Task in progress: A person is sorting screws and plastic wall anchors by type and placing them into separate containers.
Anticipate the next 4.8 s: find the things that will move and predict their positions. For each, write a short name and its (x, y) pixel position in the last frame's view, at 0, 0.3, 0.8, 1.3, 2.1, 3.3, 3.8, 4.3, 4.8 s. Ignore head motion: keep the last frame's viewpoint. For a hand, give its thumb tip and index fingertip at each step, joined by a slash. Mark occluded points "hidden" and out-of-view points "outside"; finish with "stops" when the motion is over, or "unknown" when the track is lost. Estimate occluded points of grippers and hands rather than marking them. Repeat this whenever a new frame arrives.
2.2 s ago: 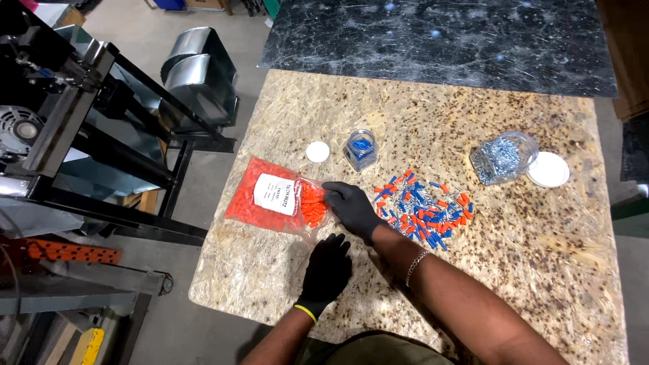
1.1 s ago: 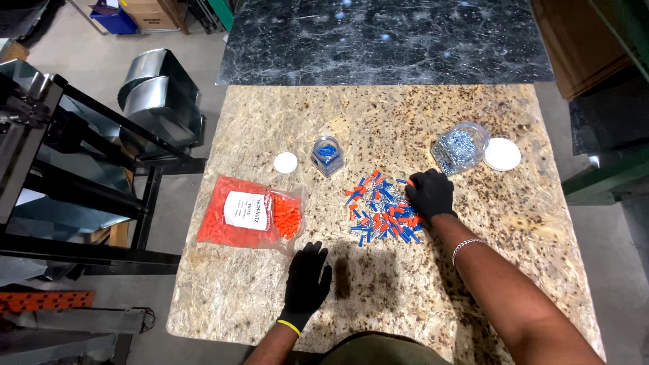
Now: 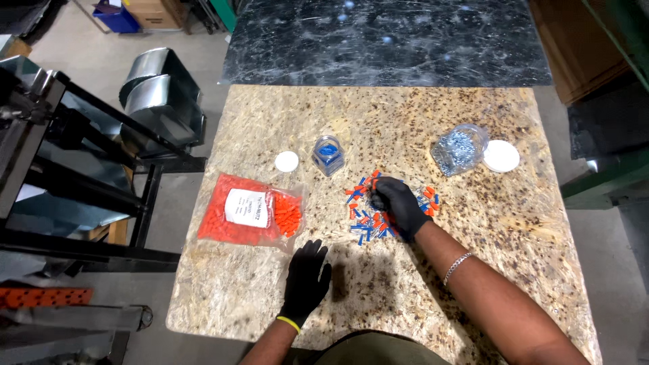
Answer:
right hand: (380, 183)/(375, 185) (321, 202)/(329, 212) (370, 183)/(369, 186) (399, 196)/(401, 205) (395, 178)/(395, 182) (378, 157)/(385, 168) (425, 188)/(425, 197) (412, 194)/(411, 193) (412, 197)/(411, 193)

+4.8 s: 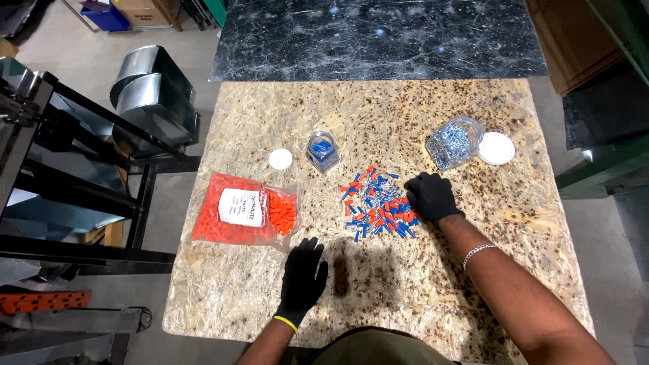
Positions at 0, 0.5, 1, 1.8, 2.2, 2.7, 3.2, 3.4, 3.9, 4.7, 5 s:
small bunch of silver screws: hidden (419, 185) (432, 170) (458, 140) hidden hidden hidden hidden hidden hidden hidden
small bunch of silver screws: hidden hidden hidden hidden hidden hidden hidden (395, 176) (377, 183) hidden hidden
right hand: (408, 189)/(407, 186) (422, 185)/(417, 178) (413, 188)/(416, 187) (448, 145)/(453, 135) (462, 141)/(461, 134) (426, 181)/(424, 185) (411, 177)/(414, 178) (397, 176)/(394, 179) (393, 166)/(385, 166) (474, 142)/(471, 141) (399, 182)/(402, 197)

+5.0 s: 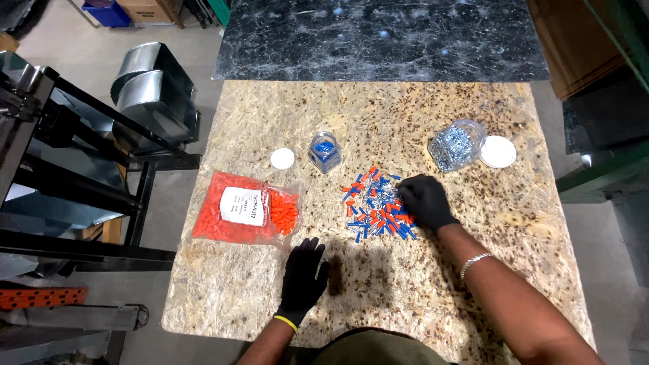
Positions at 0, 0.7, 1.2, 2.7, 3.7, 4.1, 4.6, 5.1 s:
right hand: (400, 184)/(402, 199) (371, 190)/(373, 186) (394, 168)/(391, 172) (386, 224)/(389, 200) (385, 197)/(382, 192) (365, 222)/(362, 210) (375, 215)/(373, 210) (374, 211)/(377, 211)

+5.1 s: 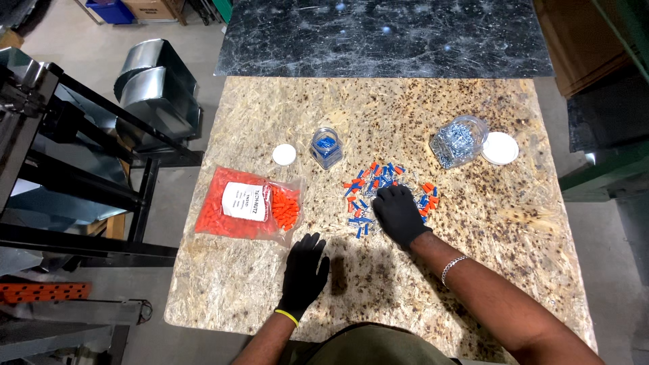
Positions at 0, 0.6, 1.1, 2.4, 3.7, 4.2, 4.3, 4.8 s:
small bunch of silver screws: hidden (389, 183) (396, 169) hidden hidden hidden hidden hidden
right hand: (375, 207)/(379, 207) (395, 185)/(389, 176) (397, 171)/(395, 159) (434, 151)/(429, 155) (389, 180)/(392, 181) (381, 178)/(388, 177) (380, 179)/(387, 174) (384, 183)/(387, 176)

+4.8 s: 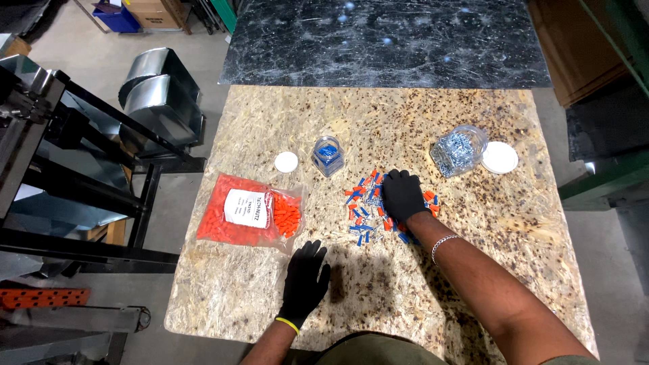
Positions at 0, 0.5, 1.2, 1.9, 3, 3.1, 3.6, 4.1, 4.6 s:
blue plastic wall anchor: hidden hidden (378, 183) (360, 159) hidden hidden hidden hidden hidden
right hand: (385, 192)/(388, 185) (380, 192)/(383, 189) (379, 193)/(381, 188) (364, 158)/(360, 164) (430, 204)/(431, 196) (423, 219)/(426, 205) (395, 202)/(396, 192) (389, 202)/(395, 191) (385, 198)/(390, 196)

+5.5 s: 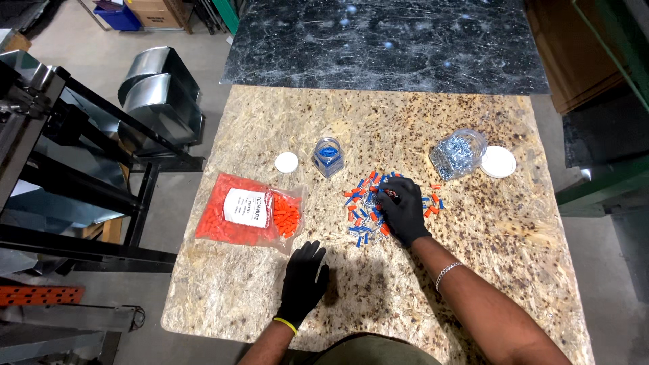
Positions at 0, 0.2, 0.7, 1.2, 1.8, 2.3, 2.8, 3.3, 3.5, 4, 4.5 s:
small bunch of blue wall anchors: (387, 192) (376, 189) (335, 149) hidden hidden hidden hidden hidden hidden hidden hidden
right hand: (381, 193)/(379, 188) (379, 185)/(378, 181) (335, 143)/(335, 136) (422, 171)/(420, 166) (405, 199)/(408, 185) (416, 197)/(412, 184) (390, 205)/(395, 198) (379, 202)/(385, 197) (380, 195)/(386, 196) (382, 193)/(389, 193) (393, 175)/(393, 184)

